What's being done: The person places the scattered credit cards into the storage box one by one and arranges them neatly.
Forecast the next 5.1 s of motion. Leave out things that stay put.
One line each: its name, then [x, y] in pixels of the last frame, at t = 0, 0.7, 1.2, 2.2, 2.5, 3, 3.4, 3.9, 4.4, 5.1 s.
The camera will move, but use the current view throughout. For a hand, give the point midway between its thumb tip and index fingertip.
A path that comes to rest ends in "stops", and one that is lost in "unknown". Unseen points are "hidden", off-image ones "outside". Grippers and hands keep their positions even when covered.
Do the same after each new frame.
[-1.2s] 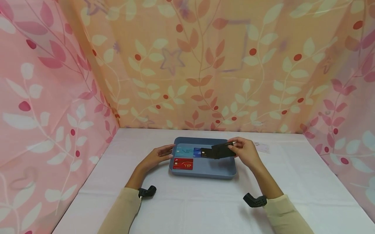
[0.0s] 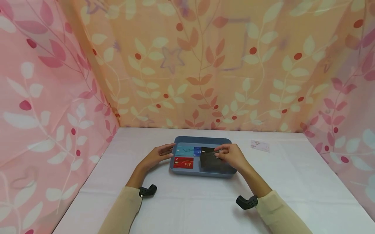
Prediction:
black credit card: [211, 160] [207, 163] [205, 163] stops
right hand: [215, 153] [212, 156] [211, 158] [210, 159] [210, 160] [210, 159] [210, 160] [210, 160] [210, 158] [222, 149]

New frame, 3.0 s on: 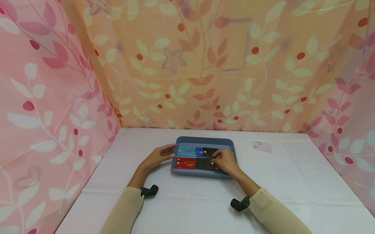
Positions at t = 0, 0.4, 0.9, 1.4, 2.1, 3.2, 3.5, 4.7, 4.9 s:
right hand: [212, 160] [211, 161] [211, 161] [212, 159] [224, 149] [253, 142] [260, 141] [265, 147] [265, 148]

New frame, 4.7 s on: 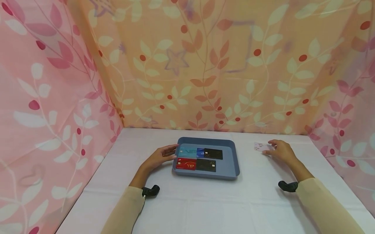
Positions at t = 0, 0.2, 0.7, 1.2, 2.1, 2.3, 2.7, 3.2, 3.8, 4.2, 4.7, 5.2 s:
pale pink floral card: [264, 148] [264, 147] [263, 147] [263, 147] [263, 147] [263, 148] [264, 150] [263, 150] [255, 151] [251, 152] [245, 153] [238, 155]
right hand: [267, 148] [267, 149] [266, 150] [268, 150] [267, 149] [268, 148] [270, 147] [269, 146] [261, 146] [256, 148] [250, 148] [241, 150]

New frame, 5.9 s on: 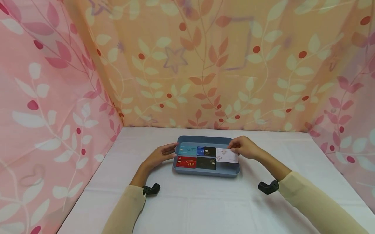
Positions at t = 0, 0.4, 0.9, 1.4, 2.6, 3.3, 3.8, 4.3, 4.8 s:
pale pink floral card: [227, 155] [224, 157] [222, 160] [221, 162] stops
right hand: [229, 150] [226, 152] [223, 154] [223, 157] stops

